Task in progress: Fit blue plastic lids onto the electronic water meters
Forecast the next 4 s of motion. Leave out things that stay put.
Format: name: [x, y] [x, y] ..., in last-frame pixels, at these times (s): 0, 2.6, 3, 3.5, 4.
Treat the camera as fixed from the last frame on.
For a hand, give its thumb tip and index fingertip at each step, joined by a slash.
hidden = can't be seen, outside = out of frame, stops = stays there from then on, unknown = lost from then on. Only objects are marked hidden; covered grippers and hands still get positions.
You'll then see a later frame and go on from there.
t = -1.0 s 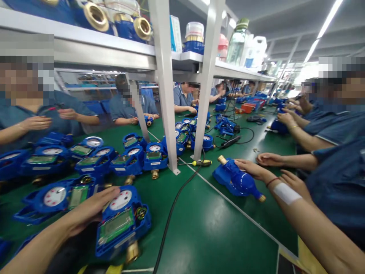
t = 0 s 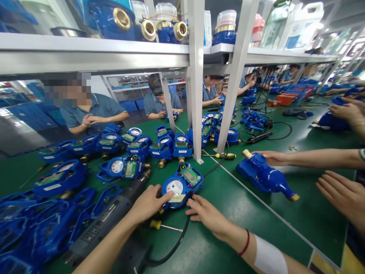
blue water meter with yellow label: [182, 185] outside outside outside outside
right hand: [188, 198]/[187, 196] [210, 263]/[196, 230] [205, 266]/[193, 234] [206, 267]/[188, 234] outside/[191, 243]

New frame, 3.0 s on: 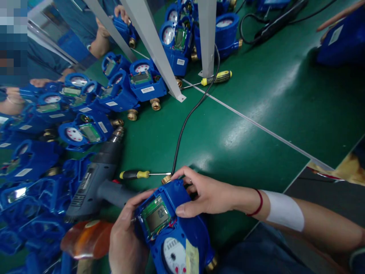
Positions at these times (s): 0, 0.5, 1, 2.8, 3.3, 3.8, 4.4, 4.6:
blue water meter with yellow label: [171, 232] [170, 230] [172, 232] [173, 235] [180, 233] [184, 234] stops
left hand: [137, 201]/[147, 195] [138, 205]/[151, 196] [140, 210]/[157, 199] unknown
right hand: [176, 220]/[171, 183] [176, 222]/[165, 185] [184, 231]/[170, 191] [196, 249]/[175, 195] [200, 233]/[177, 189] [205, 235]/[180, 189] [207, 237]/[181, 190] [209, 244]/[183, 193]

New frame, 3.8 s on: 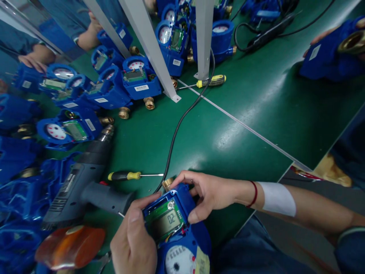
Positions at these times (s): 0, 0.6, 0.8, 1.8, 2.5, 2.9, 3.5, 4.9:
blue water meter with yellow label: [176, 236] [176, 236] [175, 237] hidden hidden outside stops
blue plastic lid with clear window: hidden hidden hidden hidden outside outside [77, 231] [94, 243]
left hand: [136, 208]/[157, 200] [133, 211]/[157, 201] [139, 214]/[160, 204] outside outside outside/[56, 253] [44, 236]/[103, 215] outside/[103, 212]
right hand: [196, 236]/[173, 191] [199, 238]/[173, 191] [200, 244]/[175, 194] unknown

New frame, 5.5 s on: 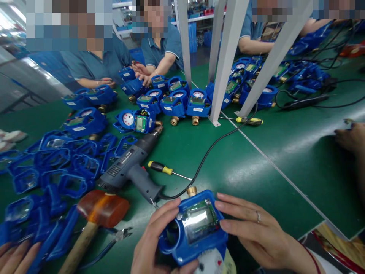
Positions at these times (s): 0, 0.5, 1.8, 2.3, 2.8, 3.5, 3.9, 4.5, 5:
blue water meter with yellow label: [201, 242] [201, 242] [213, 224] [214, 223] [197, 249] [188, 231] [199, 230] [210, 224] [205, 195]
blue plastic lid with clear window: [191, 227] [194, 222] [198, 218] [201, 221] [179, 250] [178, 230] [179, 220] [168, 189] [190, 168]
left hand: [196, 252]/[178, 210] [194, 244]/[181, 207] [193, 236]/[194, 194] unknown
right hand: [236, 229]/[221, 222] [223, 205]/[214, 188] [209, 250]/[211, 190] [207, 245]/[211, 193] outside/[192, 201] outside/[183, 196] [198, 244]/[192, 184] [226, 237]/[211, 185] [210, 146]/[202, 147]

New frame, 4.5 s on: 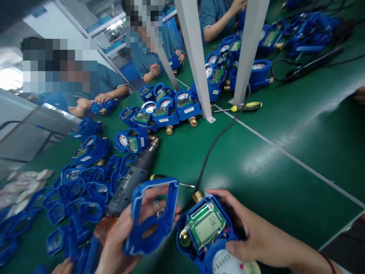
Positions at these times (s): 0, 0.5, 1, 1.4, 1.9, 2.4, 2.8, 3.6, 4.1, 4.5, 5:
blue water meter with yellow label: [212, 240] [201, 206] stops
blue plastic lid with clear window: [153, 215] [181, 181] [178, 180] [179, 181] [181, 182] [174, 179] [175, 180] [179, 184] [178, 184] stops
left hand: [132, 210]/[161, 193] [174, 166]/[191, 171] [175, 165]/[191, 174] [177, 167]/[192, 176] [180, 167]/[192, 175] [170, 164]/[185, 171] [174, 165]/[187, 173] [171, 159]/[184, 174] [170, 158]/[183, 171] [169, 158]/[181, 170] [168, 160]/[178, 169]
right hand: [230, 257]/[208, 194] [197, 153]/[190, 154] [186, 160]/[182, 158] [188, 161]/[183, 160] [190, 164]/[186, 162] [194, 172]/[179, 156] [186, 161]/[182, 160] [190, 169]/[187, 166] [193, 172]/[192, 169] [192, 171]/[190, 169] [190, 171]/[187, 169]

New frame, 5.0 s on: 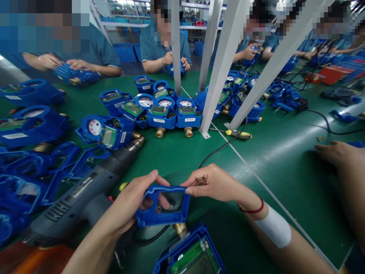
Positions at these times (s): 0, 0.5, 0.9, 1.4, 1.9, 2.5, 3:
blue water meter with yellow label: [191, 255] [191, 255] [191, 255] [191, 255] [191, 255] [191, 255] outside
blue plastic lid with clear window: [163, 205] [156, 184] [158, 184] [160, 179] [165, 178] [148, 198] outside
left hand: [160, 172]/[166, 185] [143, 170]/[156, 172] [142, 171]/[152, 171] [143, 173]/[153, 174] [146, 171]/[158, 171] [129, 209]/[155, 179] outside/[172, 263]
right hand: [185, 192]/[181, 189] [180, 189]/[174, 162] [180, 186]/[175, 162] [173, 185]/[172, 167] [171, 196]/[174, 166] [183, 220]/[183, 174] outside/[207, 221]

